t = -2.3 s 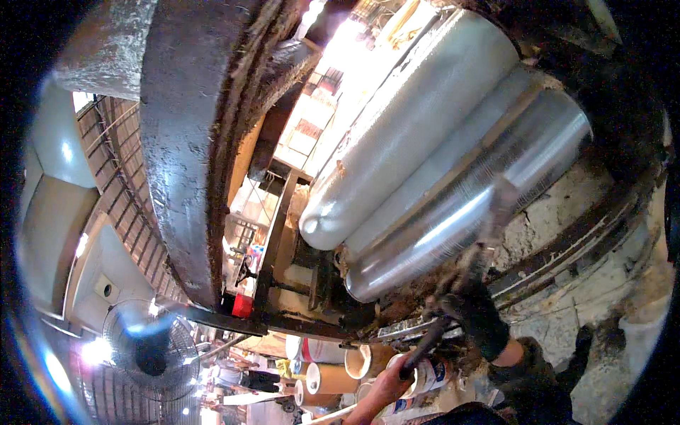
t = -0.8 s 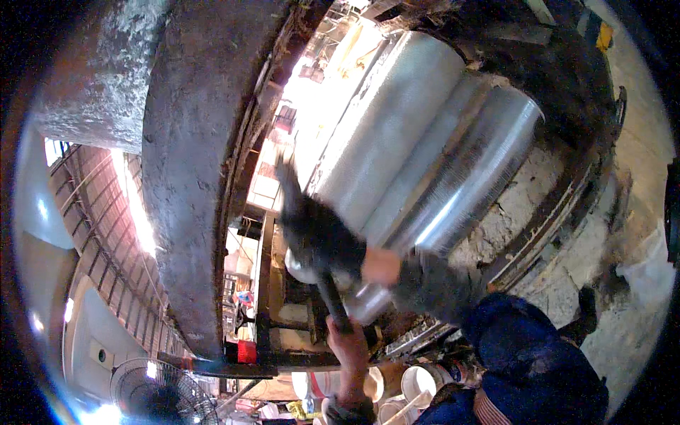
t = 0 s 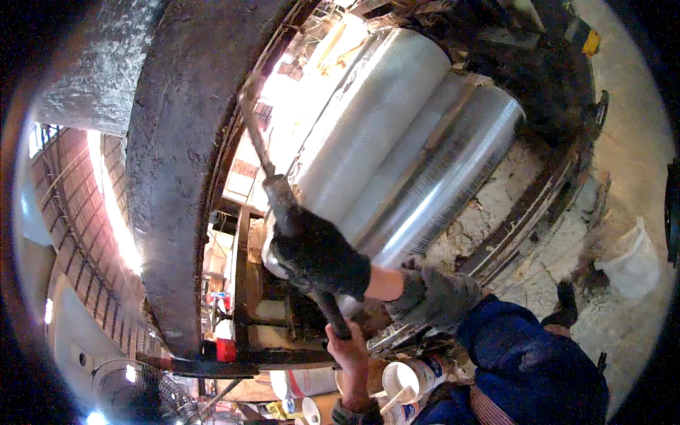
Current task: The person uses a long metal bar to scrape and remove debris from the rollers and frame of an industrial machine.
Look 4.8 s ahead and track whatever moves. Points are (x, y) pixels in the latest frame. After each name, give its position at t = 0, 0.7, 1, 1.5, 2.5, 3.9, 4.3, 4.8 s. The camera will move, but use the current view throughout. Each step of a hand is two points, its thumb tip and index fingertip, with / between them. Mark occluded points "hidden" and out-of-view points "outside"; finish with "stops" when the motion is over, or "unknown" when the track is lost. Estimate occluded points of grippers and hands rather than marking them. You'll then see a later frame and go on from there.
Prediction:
long metal scraper bar: (289, 218) (330, 116) (358, 55) (372, 66) (343, 62) (317, 217) (278, 251) (268, 244)
left hand: (348, 318)/(344, 319) (342, 255)/(327, 250) (355, 216)/(335, 211) (389, 226)/(370, 223) (355, 213)/(340, 209) (390, 333)/(371, 331) (337, 343)/(326, 341) (312, 338)/(304, 335)
right hand: (280, 231)/(281, 228) (318, 72)/(311, 93) (357, 6)/(345, 21) (373, 18)/(377, 34) (337, 28)/(332, 41) (292, 235)/(303, 245) (258, 280)/(263, 279) (249, 248)/(260, 259)

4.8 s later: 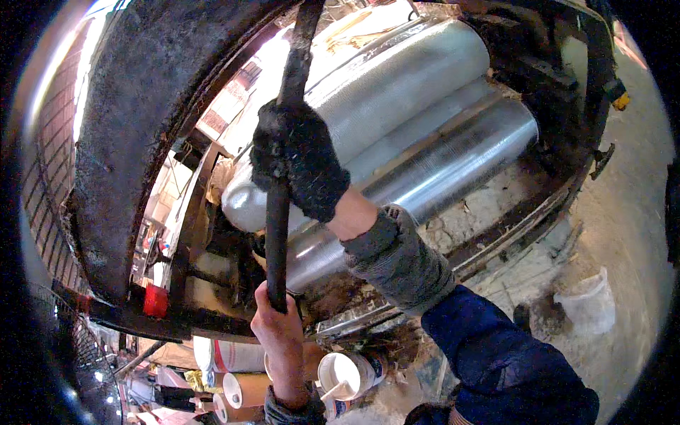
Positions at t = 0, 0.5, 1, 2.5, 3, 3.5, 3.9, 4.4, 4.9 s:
long metal scraper bar: (283, 138) (304, 170) (238, 219) (406, 110) (314, 191) (230, 164) (162, 275) (186, 308) (132, 307)
left hand: (285, 296)/(274, 291) (305, 313)/(284, 297) (307, 339)/(300, 338) (591, 233)/(583, 200) (442, 359)/(434, 352) (438, 346)/(434, 335) (419, 358)/(416, 346) (386, 386)/(365, 348) (289, 378)/(275, 351)
right hand: (271, 118)/(277, 143) (286, 171)/(290, 189) (234, 214)/(234, 230) (465, 138)/(443, 124) (267, 206)/(259, 200) (253, 201)/(234, 193) (120, 229)/(117, 273) (131, 294)/(137, 295) (105, 252)/(115, 268)

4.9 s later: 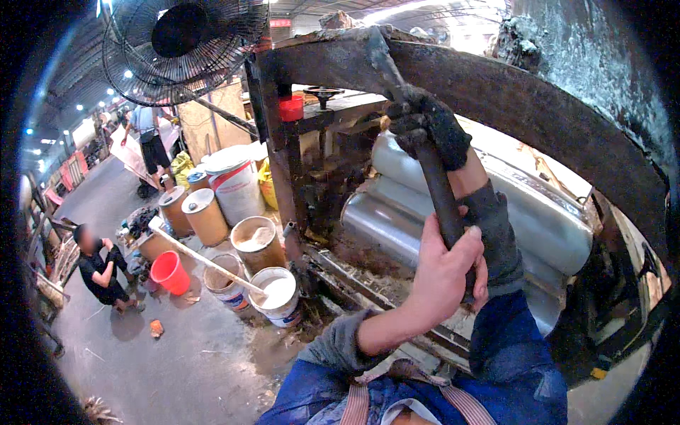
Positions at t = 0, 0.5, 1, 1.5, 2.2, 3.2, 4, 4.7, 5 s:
long metal scraper bar: (420, 138) (397, 112) (361, 70) (384, 80) (365, 123) (355, 102) (323, 108) (380, 161) (412, 150)
left hand: (478, 229)/(466, 221) (460, 177)/(460, 197) (407, 112)/(408, 129) (433, 122)/(434, 142) (413, 178)/(407, 197) (401, 145)/(402, 166) (355, 152)/(352, 174) (418, 269)/(411, 256) (465, 272)/(448, 245)
right hand: (416, 101)/(406, 108) (388, 75)/(382, 80) (369, 40)/(366, 39) (360, 97)/(364, 80) (362, 88)/(358, 85) (348, 65)/(344, 69) (319, 105)/(314, 89) (367, 116)/(359, 107) (427, 121)/(402, 114)

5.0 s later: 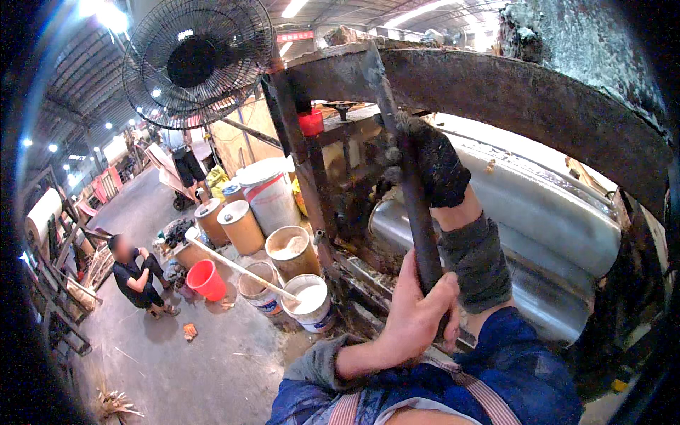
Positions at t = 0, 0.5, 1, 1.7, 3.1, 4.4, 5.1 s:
long metal scraper bar: (406, 159) (394, 134) (368, 147) (357, 159) (385, 164) (335, 225) (291, 317)
left hand: (459, 277)/(446, 251) (458, 203)/(456, 204) (388, 248)/(375, 203) (365, 293)/(367, 256) (394, 267)/(382, 244) (297, 307)/(294, 287) (270, 367)/(268, 357)
right hand: (423, 130)/(398, 126) (400, 91)/(384, 92) (375, 95)/(368, 102) (350, 109)/(346, 117) (383, 139)/(377, 147) (425, 46)/(434, 45) (394, 255)/(396, 255)

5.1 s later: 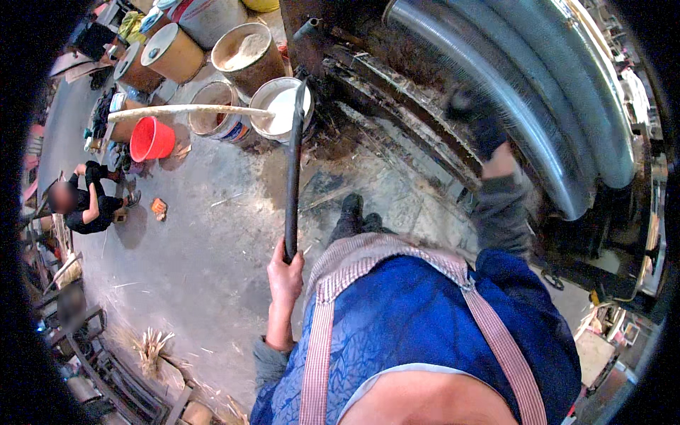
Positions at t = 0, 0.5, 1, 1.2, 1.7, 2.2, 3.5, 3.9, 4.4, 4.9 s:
long metal scraper bar: (294, 165) (391, 171) (430, 141) (448, 129) outside hidden hidden (344, 7) (294, 8) outside
left hand: (297, 255)/(285, 239) (365, 250)/(353, 227) (383, 225)/(377, 198) (392, 216)/(389, 180) (463, 175)/(455, 85) unknown
right hand: (475, 77)/(466, 74) (397, 167)/(385, 173) (437, 137)/(426, 141) (454, 121)/(439, 117) outside unknown

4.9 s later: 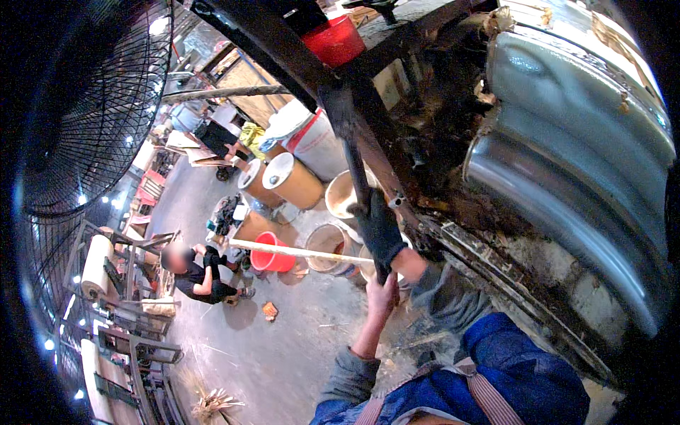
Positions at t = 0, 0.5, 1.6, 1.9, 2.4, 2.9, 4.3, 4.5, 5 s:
long metal scraper bar: (361, 186) (336, 143) (305, 121) (321, 130) (284, 71) (260, 16) (241, 19) (274, 67) (382, 217)
left hand: (393, 264)/(392, 274) (392, 236)/(392, 245) (381, 220)/(385, 236) (390, 231)/(393, 243) (368, 172)/(380, 184) (366, 125)/(377, 128) (334, 115)/(347, 129) (382, 154)/(392, 173) (394, 314)/(382, 298)
right hand: (350, 203)/(360, 191) (332, 165)/(341, 148) (285, 131)/(299, 111) (302, 138)/(313, 120) (259, 72)/(268, 60) (248, 45)/(250, 26) (212, 40)/(222, 9) (256, 54)/(266, 41) (375, 245)/(371, 237)

